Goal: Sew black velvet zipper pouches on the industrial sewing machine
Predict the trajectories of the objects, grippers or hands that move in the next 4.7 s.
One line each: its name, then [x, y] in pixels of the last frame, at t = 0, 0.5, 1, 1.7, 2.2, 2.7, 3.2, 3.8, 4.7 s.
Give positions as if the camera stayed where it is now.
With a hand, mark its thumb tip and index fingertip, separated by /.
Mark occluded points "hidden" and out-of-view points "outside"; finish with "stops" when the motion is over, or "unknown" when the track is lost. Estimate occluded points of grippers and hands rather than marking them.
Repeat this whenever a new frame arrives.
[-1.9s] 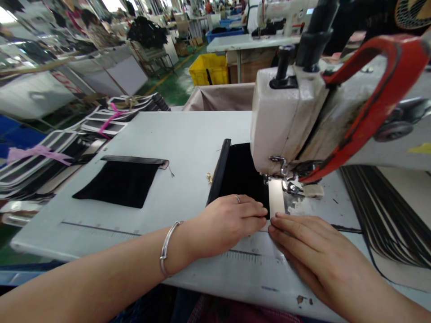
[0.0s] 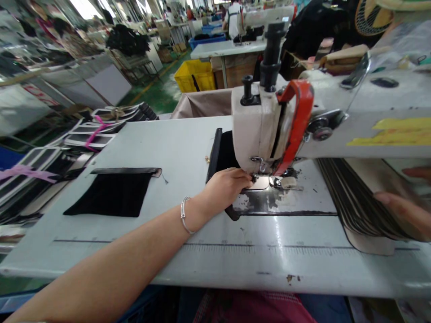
black velvet zipper panel: [224, 155] [223, 154] [212, 118] stops
beige rounded strip: [259, 182] [259, 182] [226, 126] stops
black velvet zipper panel: [114, 193] [114, 193] [114, 193] [114, 193] [114, 193] [178, 213] [191, 243] [228, 243] [236, 240]
beige rounded strip: hidden hidden [282, 240] [266, 249] [272, 240] [267, 239] [265, 243] [273, 250] [277, 253]
left hand: [247, 181]/[253, 187] [247, 183]/[253, 185] [247, 207]/[255, 192] [241, 194]/[256, 190] [195, 179]/[212, 172] [168, 178]/[166, 163] [222, 187]/[222, 184] [250, 183]/[251, 185] [248, 177]/[252, 174]

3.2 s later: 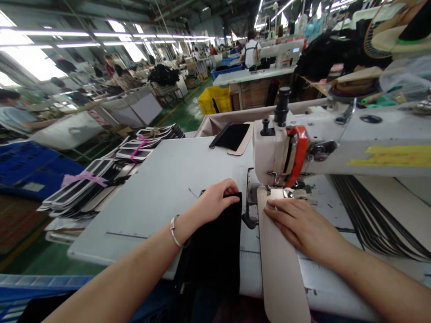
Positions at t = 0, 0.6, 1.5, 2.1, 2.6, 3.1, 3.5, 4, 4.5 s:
black velvet zipper panel: [213, 244] [246, 247] [253, 246] [252, 234] [253, 248] [252, 248] [253, 243] [252, 242] [253, 228]
beige rounded strip: [280, 256] [288, 258] [291, 261] [293, 259] [291, 258] [290, 257] [291, 253] [290, 251] [288, 240]
left hand: [240, 196]/[240, 194] [265, 194]/[266, 196] [263, 189]/[267, 186] [264, 307]/[280, 297] [267, 211]/[271, 197] [267, 211]/[272, 200] [268, 209]/[272, 199] [271, 225]/[274, 210] [275, 296]/[286, 284]
right hand: [280, 223]/[264, 211] [279, 222]/[269, 207] [281, 221]/[269, 207] [286, 235]/[272, 221] [286, 237]/[271, 218] [288, 238]/[270, 220] [288, 234]/[272, 219] [291, 242]/[275, 225] [311, 293]/[289, 277]

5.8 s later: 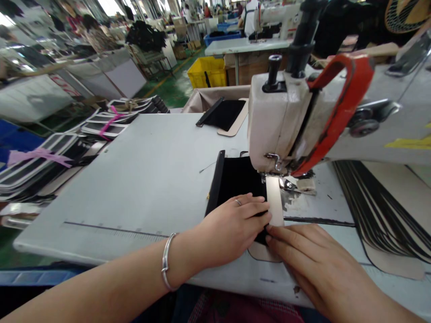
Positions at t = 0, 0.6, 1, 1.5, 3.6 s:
black velvet zipper panel: [237, 187] [236, 172] [235, 171] [235, 160] hidden
beige rounded strip: [275, 205] [273, 189] [273, 189] [272, 184] hidden
beige rounded strip: [406, 196] [406, 196] [406, 196] [406, 196] [277, 249]
left hand: [265, 231]/[271, 221] [267, 214]/[270, 202] [257, 215]/[267, 214] [258, 200]/[265, 201] [250, 219]/[263, 213]
right hand: [291, 258]/[265, 244] [282, 228]/[264, 215] [286, 227]/[267, 218] [279, 220]/[265, 204] [297, 280]/[283, 254]

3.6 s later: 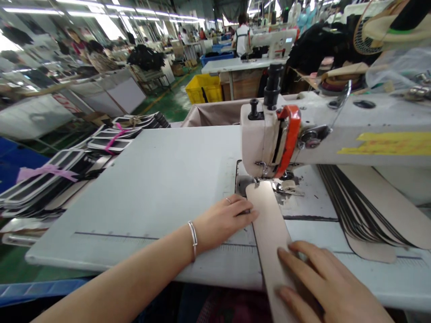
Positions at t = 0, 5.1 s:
left hand: [247, 221]/[259, 215] [23, 266]/[20, 226]

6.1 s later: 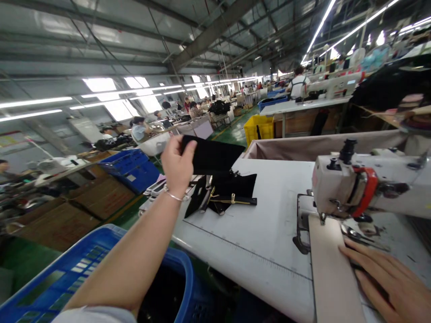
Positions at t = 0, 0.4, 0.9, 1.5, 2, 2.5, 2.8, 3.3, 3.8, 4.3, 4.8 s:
beige rounded strip: [333, 274] [337, 290] [354, 300] [352, 296] [351, 297] [354, 296] [351, 297] [351, 295] [349, 295] [351, 295] [347, 274]
black velvet zipper panel: [210, 156] [277, 266] [305, 278] [308, 275] [308, 275] [307, 255] [304, 271] [304, 273] [302, 274] [304, 272] [306, 248]
left hand: [190, 142]/[187, 140] [309, 213]/[304, 214] [316, 223]/[318, 227] [317, 218]/[320, 221] [318, 255]/[326, 238] [325, 322]/outside [322, 240]/[326, 227] [320, 242]/[325, 229] [320, 241]/[325, 228] [320, 239]/[325, 228] [333, 321]/[343, 317]
right hand: [357, 277]/[341, 251] [342, 259]/[323, 244] [343, 260]/[322, 238] [342, 259]/[322, 232] [345, 261]/[322, 236] [346, 264]/[325, 240] [346, 266]/[324, 238] [346, 266]/[324, 241] [347, 268]/[324, 241] [347, 264]/[325, 242] outside/[345, 294]

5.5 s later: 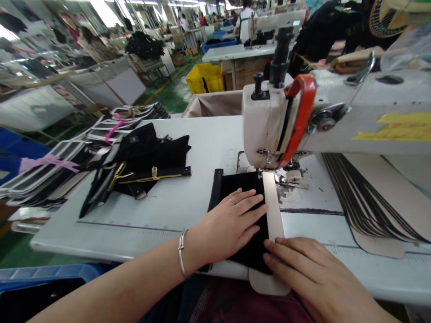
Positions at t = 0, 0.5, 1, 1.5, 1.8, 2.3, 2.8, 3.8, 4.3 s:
beige rounded strip: [274, 224] [271, 205] [270, 191] [269, 188] [269, 184] [267, 180] [264, 177] [264, 179] [249, 176]
black velvet zipper panel: [239, 211] [238, 188] [235, 172] [235, 173] [233, 167] [232, 156] [230, 149] [230, 150] [225, 142]
left hand: [259, 229]/[270, 210] [258, 207]/[267, 194] [259, 200]/[266, 191] [260, 213]/[263, 214] [257, 207]/[264, 209] [256, 193]/[261, 191] [253, 179]/[259, 182] [248, 176]/[258, 182] [246, 173]/[249, 171]
right hand: [291, 276]/[263, 259] [293, 251]/[262, 236] [284, 227]/[260, 216] [284, 230]/[266, 220] [280, 225]/[264, 211] [274, 211]/[262, 196] [270, 206]/[262, 187] [283, 211]/[273, 203] [368, 196]/[383, 181]

